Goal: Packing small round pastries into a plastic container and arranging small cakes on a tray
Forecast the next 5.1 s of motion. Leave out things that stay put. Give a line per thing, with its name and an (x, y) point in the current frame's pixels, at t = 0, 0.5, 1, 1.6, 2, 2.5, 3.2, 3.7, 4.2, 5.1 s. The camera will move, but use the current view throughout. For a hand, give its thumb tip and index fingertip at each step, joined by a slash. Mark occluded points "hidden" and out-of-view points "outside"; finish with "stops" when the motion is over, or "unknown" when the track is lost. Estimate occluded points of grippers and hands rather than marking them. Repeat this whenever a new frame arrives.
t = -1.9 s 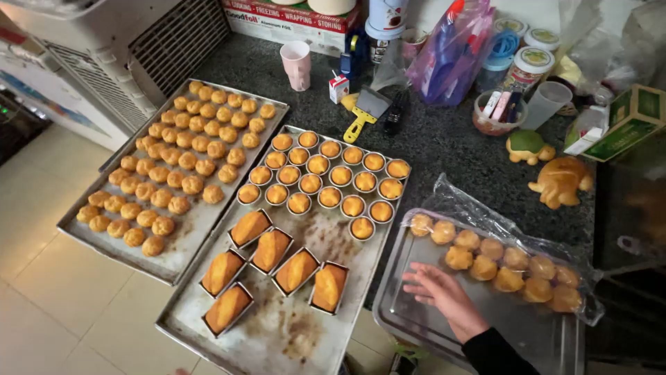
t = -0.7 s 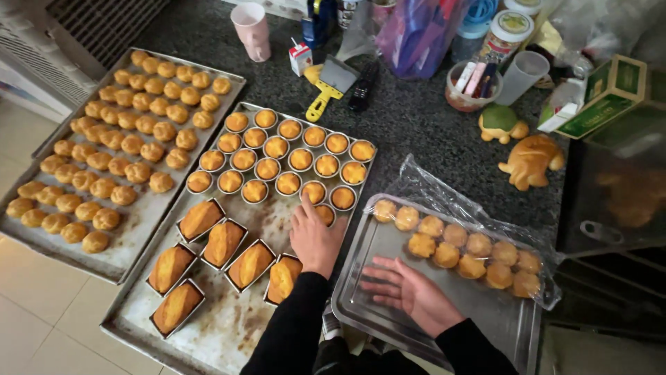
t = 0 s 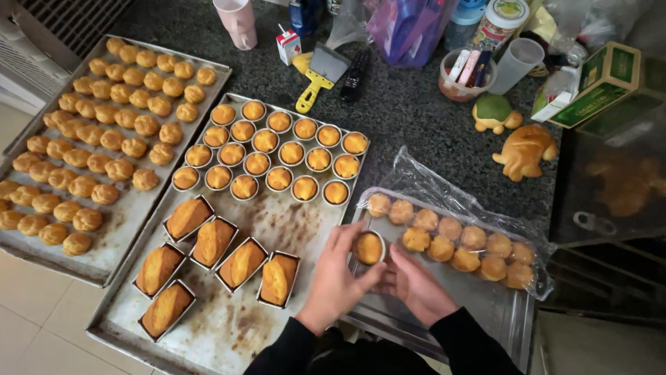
small round golden cake: (367, 248) (374, 256) (378, 262) (378, 260) (395, 234) stops
small round metal mold: (369, 248) (387, 260) (390, 263) (422, 266) (446, 272) (443, 274) (375, 271) (316, 231) (309, 234) (309, 234)
small round golden cake: (243, 186) (243, 186) (243, 186) (243, 186) (243, 186) (243, 186) (243, 186) (243, 186) (248, 184) (369, 261)
small round metal mold: (243, 189) (243, 189) (243, 189) (243, 189) (243, 189) (243, 189) (243, 189) (243, 189) (249, 186) (375, 260)
left hand: (381, 262)/(364, 222) (375, 261)/(373, 245) (378, 265)/(376, 251) (388, 267)/(375, 239) (398, 246)/(395, 210) (394, 247)/(397, 208) (392, 287)/(378, 236) (322, 245)/(316, 214) (256, 199)/(241, 177) (382, 279)/(376, 239)
right hand: (392, 250)/(375, 246) (389, 262)/(387, 246) (394, 263)/(394, 248) (423, 264)/(424, 251) (459, 268)/(451, 262) (455, 272)/(444, 263) (389, 263)/(381, 263) (380, 258)/(368, 256) (380, 257)/(367, 256) (387, 254)/(377, 246)

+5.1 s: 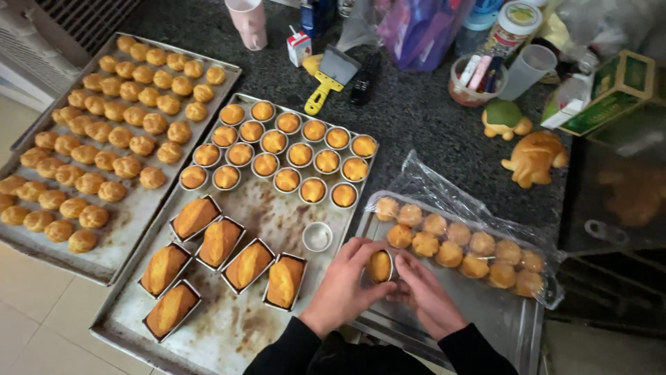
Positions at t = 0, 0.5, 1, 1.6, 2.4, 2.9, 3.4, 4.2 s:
small round golden cake: (379, 266) (383, 263) (380, 265) (378, 232) stops
small round metal mold: (385, 266) (396, 268) (395, 268) (416, 270) (414, 272) (350, 260) (318, 237) (316, 238)
left hand: (392, 284)/(387, 244) (386, 268)/(384, 253) (385, 273)/(381, 250) (379, 249)/(382, 205) (379, 249)/(387, 203) (359, 276)/(355, 231) (327, 254)/(320, 203) (204, 186)/(188, 151)
right hand: (396, 259)/(386, 251) (402, 267)/(396, 253) (402, 265)/(397, 253) (428, 266)/(423, 264) (428, 267)/(419, 262) (387, 266)/(378, 261) (392, 263)/(378, 257) (375, 270)/(363, 269)

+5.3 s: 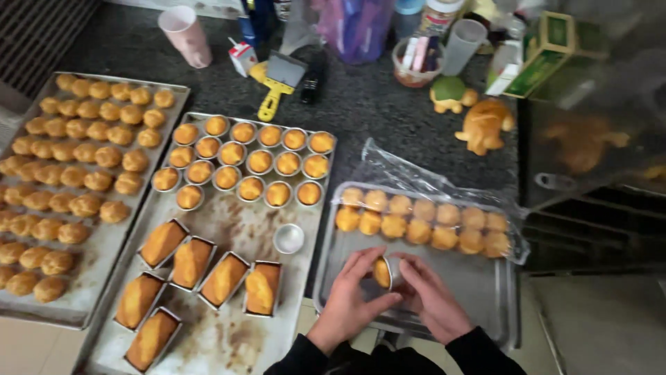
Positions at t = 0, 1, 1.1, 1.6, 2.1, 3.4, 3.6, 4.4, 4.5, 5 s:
small round golden cake: (381, 273) (416, 290) (409, 288) (359, 260) (350, 242) stops
small round metal mold: (392, 272) (430, 289) (423, 287) (405, 268) (395, 265) (290, 237) (295, 237) (289, 239) stops
small round golden cake: (189, 197) (189, 197) (189, 197) (189, 197) (189, 197) (189, 197) (189, 197) (191, 191) (193, 192) (252, 212)
small round metal mold: (189, 199) (189, 199) (189, 199) (189, 199) (189, 199) (189, 199) (189, 199) (192, 193) (195, 194) (249, 215)
left hand: (399, 295)/(385, 248) (413, 288)/(417, 280) (408, 286)/(410, 276) (370, 266)/(351, 237) (349, 258)/(343, 212) (301, 252)/(284, 212) (296, 253)/(293, 209) (209, 198)/(167, 174) (210, 196)/(168, 171) (264, 228)/(246, 192)
right hand: (403, 264)/(392, 257) (436, 285)/(430, 273) (429, 282)/(422, 271) (412, 259)/(405, 253) (404, 254)/(397, 251) (350, 253)/(338, 251) (355, 251)/(342, 252) (340, 241)/(328, 243) (339, 241)/(328, 244) (338, 241)/(326, 237)

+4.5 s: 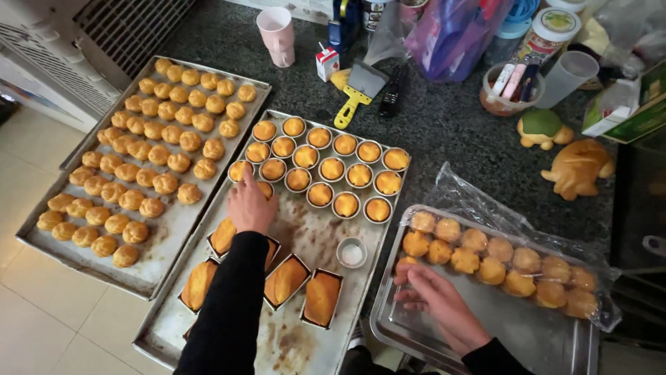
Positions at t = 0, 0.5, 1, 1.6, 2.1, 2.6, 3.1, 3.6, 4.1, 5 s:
small round golden cake: (263, 190) (334, 227) (433, 296) (443, 305) (440, 310) (447, 311) (438, 303) (437, 280) stops
small round metal mold: (264, 192) (331, 230) (439, 298) (459, 307) (480, 310) (485, 325) (468, 337) (461, 313) stops
left hand: (278, 196)/(245, 166) (343, 245)/(333, 207) (443, 307)/(435, 279) (445, 306)/(440, 290) (456, 320)/(439, 286) (447, 329)/(446, 291) (430, 333)/(432, 304) (431, 315)/(426, 281) (428, 318)/(420, 283) (424, 314)/(420, 288)
right hand: (412, 271)/(397, 271) (414, 272)/(398, 263) (451, 291)/(435, 276) (462, 303)/(454, 288) (488, 301)/(474, 287) (497, 303)/(480, 304) (466, 313)/(450, 298) (462, 290)/(447, 275) stops

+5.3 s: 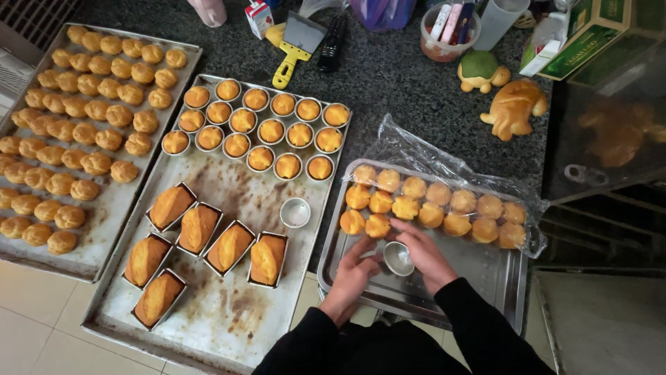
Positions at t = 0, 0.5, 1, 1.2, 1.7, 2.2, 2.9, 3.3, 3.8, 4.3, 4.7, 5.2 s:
small round metal mold: (399, 258) (382, 263) (302, 214) (301, 215) hidden hidden hidden (296, 214) stops
small round golden cake: (319, 168) (319, 168) (319, 168) (319, 168) (319, 168) (319, 168) (328, 167) (343, 201) (379, 227) (382, 242) (389, 244) (414, 253)
small round metal mold: (319, 170) (319, 170) (319, 170) (319, 170) (319, 170) (319, 170) (329, 169) (345, 202) (393, 225) (395, 241) (404, 244) (437, 254)
left hand: (376, 266)/(377, 235) (392, 277)/(382, 226) (309, 225)/(303, 193) (314, 225)/(305, 187) (311, 193)/(306, 166) (327, 180)/(326, 145) (332, 185)/(328, 143) (350, 218)/(345, 176) (392, 244)/(382, 200) (382, 239)/(388, 231) (387, 242)/(390, 232) (415, 260)/(411, 240)
right hand: (399, 236)/(390, 221) (382, 232)/(370, 225) (395, 222)/(402, 207) (400, 223)/(413, 204) (397, 227)/(413, 206) (415, 217)/(434, 197) (422, 208)/(435, 192) (411, 203)/(419, 184) (403, 217)/(385, 228) (394, 242)/(392, 224) (400, 244)/(398, 226) (435, 252)/(430, 240)

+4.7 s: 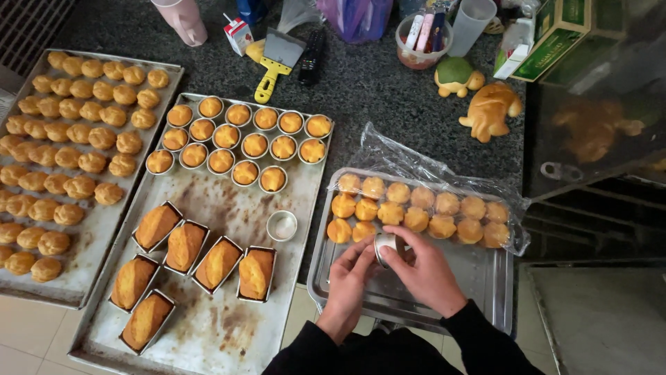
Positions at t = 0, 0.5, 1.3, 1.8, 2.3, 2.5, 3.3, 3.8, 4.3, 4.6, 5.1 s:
small round golden cake: (373, 250) (398, 258) (403, 258) (391, 242) (389, 239) (389, 235) (389, 235) (389, 235) (389, 235) hidden hidden
small round metal mold: (387, 249) (420, 257) (437, 292) (418, 277) (414, 274) (415, 274) (276, 224) stops
small round golden cake: (273, 179) (273, 179) (273, 179) (273, 179) (273, 179) (273, 179) (273, 179) (273, 179) (278, 176) (340, 213) (371, 233)
small round metal mold: (273, 181) (273, 181) (273, 181) (273, 181) (273, 181) (273, 181) (273, 181) (273, 181) (279, 178) (343, 214) (377, 234)
left hand: (371, 249)/(375, 238) (399, 264)/(395, 244) (395, 278)/(386, 254) (384, 274)/(379, 247) (380, 273)/(377, 245) (381, 275)/(376, 247) (289, 234)/(277, 198) (282, 199)/(271, 167) (280, 186)/(280, 152) (345, 232)/(344, 185) (374, 242)/(368, 217)
right hand: (383, 250)/(380, 232) (418, 255)/(414, 244) (434, 270)/(423, 255) (413, 256)/(405, 238) (408, 253)/(402, 236) (410, 253)/(404, 236) (355, 226)/(337, 240) (360, 225)/(345, 234) (370, 224)/(351, 231) (375, 219)/(358, 221) (391, 224)/(377, 217)

